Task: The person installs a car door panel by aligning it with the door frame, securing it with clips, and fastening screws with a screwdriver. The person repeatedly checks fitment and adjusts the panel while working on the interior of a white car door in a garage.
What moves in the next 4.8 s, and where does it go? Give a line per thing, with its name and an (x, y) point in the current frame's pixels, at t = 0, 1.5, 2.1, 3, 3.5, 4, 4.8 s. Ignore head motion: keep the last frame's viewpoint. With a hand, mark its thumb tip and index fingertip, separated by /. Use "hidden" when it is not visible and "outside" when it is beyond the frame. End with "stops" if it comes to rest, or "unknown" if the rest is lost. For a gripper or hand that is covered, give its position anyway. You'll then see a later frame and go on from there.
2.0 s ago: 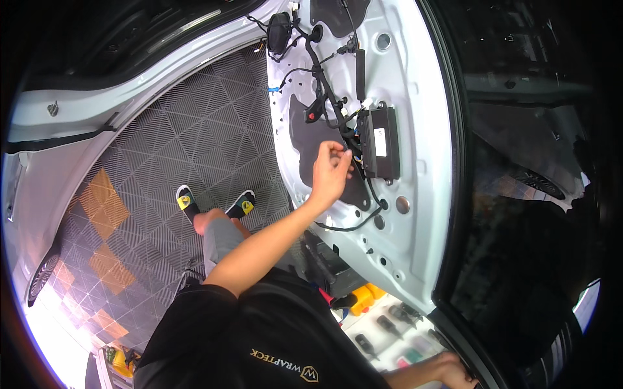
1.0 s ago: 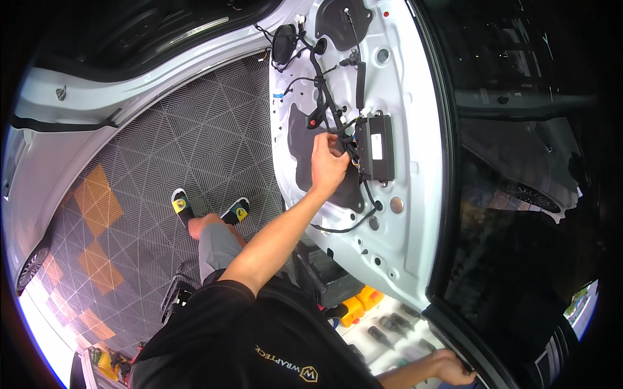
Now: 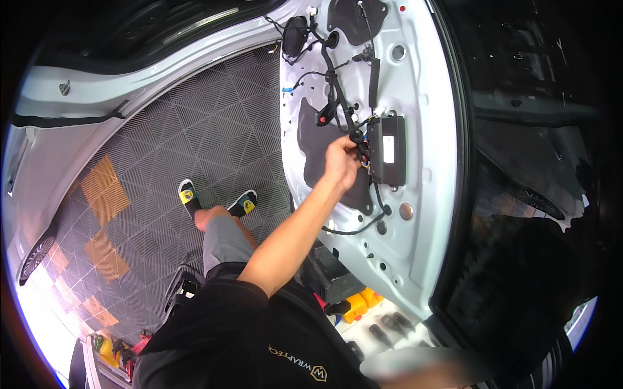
white hinged car door with exposed wiring: (430, 160) (420, 157) (426, 165) (419, 164) (423, 143) (429, 137) (424, 152)
left hand: (351, 142)/(361, 133) (96, 211)/(98, 216) (130, 216)/(132, 216) (127, 253)/(129, 253) (128, 257)/(129, 256) (89, 244)/(92, 245) (96, 205)/(100, 203)
right hand: (477, 385)/(486, 374) (472, 363)/(479, 353) (472, 360)/(470, 359) (466, 356)/(474, 352) (472, 342)/(481, 334) (477, 336)/(483, 330) (464, 343)/(468, 341)

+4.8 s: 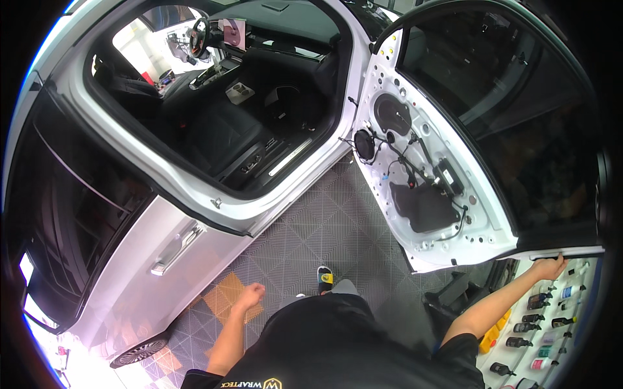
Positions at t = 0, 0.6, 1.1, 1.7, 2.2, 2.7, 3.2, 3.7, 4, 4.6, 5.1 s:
white hinged car door with exposed wiring: (469, 170) (471, 172) (476, 167) (477, 161) (424, 95) stops
white sliding car door: (131, 258) (131, 258) (131, 258) (135, 266) (132, 274) (131, 272) (133, 264) (135, 269) (137, 272) (131, 300) (118, 317)
left hand: (262, 290)/(263, 290) (260, 299)/(259, 301) (230, 288)/(227, 281) (191, 251)/(189, 247) (190, 256)/(187, 253) (195, 255)/(189, 253) (191, 252)/(187, 251) (191, 255)/(189, 256) (189, 261)/(188, 260) (185, 289)/(175, 282) (188, 304)/(163, 305)
right hand: (562, 256)/(565, 254) (560, 262)/(561, 261) (562, 249)/(565, 250) (549, 249)/(556, 252) (350, 249)/(345, 248) (355, 220)/(354, 221) (279, 198)/(277, 200) (254, 178)/(254, 180) (278, 154)/(280, 155) (317, 198)/(319, 199) (310, 202)/(312, 204)

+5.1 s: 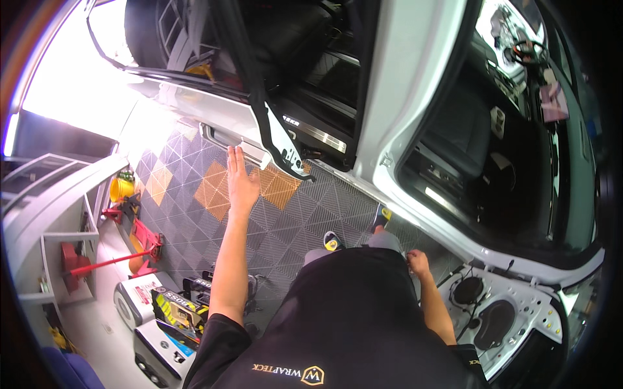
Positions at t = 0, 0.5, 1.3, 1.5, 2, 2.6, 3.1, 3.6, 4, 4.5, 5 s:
white sliding car door: (190, 97) (157, 75) stops
left hand: (253, 174)/(236, 147) (264, 187)/(247, 165) (271, 261)/(270, 261) (273, 240)/(272, 239) (224, 212)/(225, 212) (211, 213)/(210, 211) (183, 139)/(174, 133) (164, 90)/(152, 93) (162, 104)/(155, 107) stops
right hand: (409, 256)/(407, 256) (408, 234)/(405, 233) (369, 196)/(372, 198) (361, 196)/(361, 197) (352, 209)/(353, 214) (304, 173)/(306, 173) (316, 166)/(316, 169) (235, 50)/(231, 49) (219, 35)/(217, 28) (220, 35)/(218, 29) (218, 30)/(221, 26)

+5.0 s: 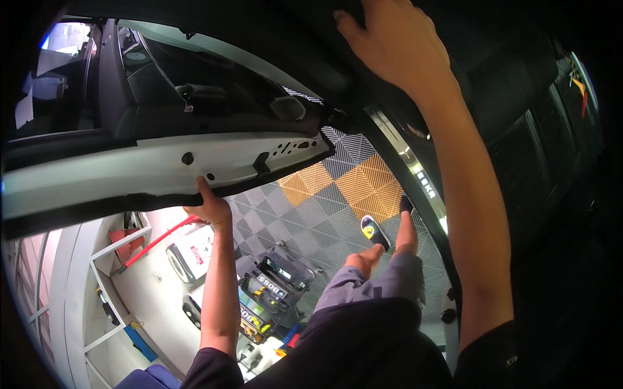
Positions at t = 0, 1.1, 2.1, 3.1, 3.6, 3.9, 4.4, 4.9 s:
left hand: (200, 177)/(196, 174) (199, 170)/(191, 170) (199, 172)/(192, 171) (200, 172)/(193, 170) (237, 220)/(217, 206) (187, 158)/(201, 139) (232, 179)/(232, 163) (219, 183)/(212, 173)
right hand: (353, 15)/outside (354, 62)/(382, 10) (353, 61)/(381, 6) (353, 62)/(380, 4) (357, 59)/(382, 3) (363, 49)/outside stops

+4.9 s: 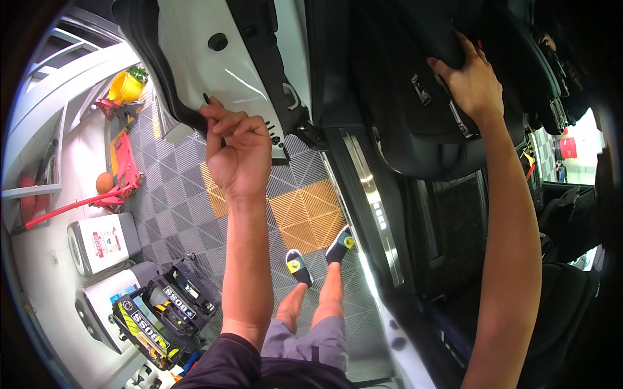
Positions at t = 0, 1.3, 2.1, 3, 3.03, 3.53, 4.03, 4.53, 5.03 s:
left hand: (206, 118)/(208, 100) (211, 107)/(216, 94) (219, 112)/(217, 101) (237, 123)/(239, 117) (237, 124)/(239, 118) (240, 113)/(237, 108) (277, 150)/(285, 141) (226, 330)/(229, 328) (195, 251)/(201, 246)
right hand: (436, 60)/(463, 35) (439, 68)/(464, 35) (438, 66)/(464, 34) (441, 76)/(466, 41) (442, 76)/(466, 41) (440, 70)/(465, 35) (382, 77)/(382, 62) (215, 109)/(218, 121) (216, 104)/(221, 114)

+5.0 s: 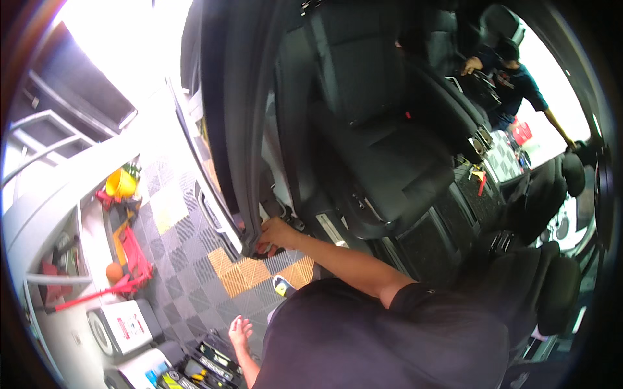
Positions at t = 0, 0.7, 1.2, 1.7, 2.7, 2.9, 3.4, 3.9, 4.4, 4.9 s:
small black rubber plug: hidden hidden hidden (295, 249) (292, 310) hidden hidden hidden hidden hidden
left hand: (240, 320)/(241, 317) (212, 303)/(214, 302) (211, 309)/(212, 303) (217, 315)/(219, 311) (286, 335)/(282, 327) (280, 353)/(276, 345) outside outside outside (174, 384)/(171, 386)
right hand: (254, 240)/(256, 243) (253, 240)/(254, 241) (261, 233)/(261, 234) (298, 246)/(302, 247) (292, 309)/(293, 311) (281, 340)/(278, 341) outside outside (177, 384)/(176, 383) (185, 384)/(184, 383)

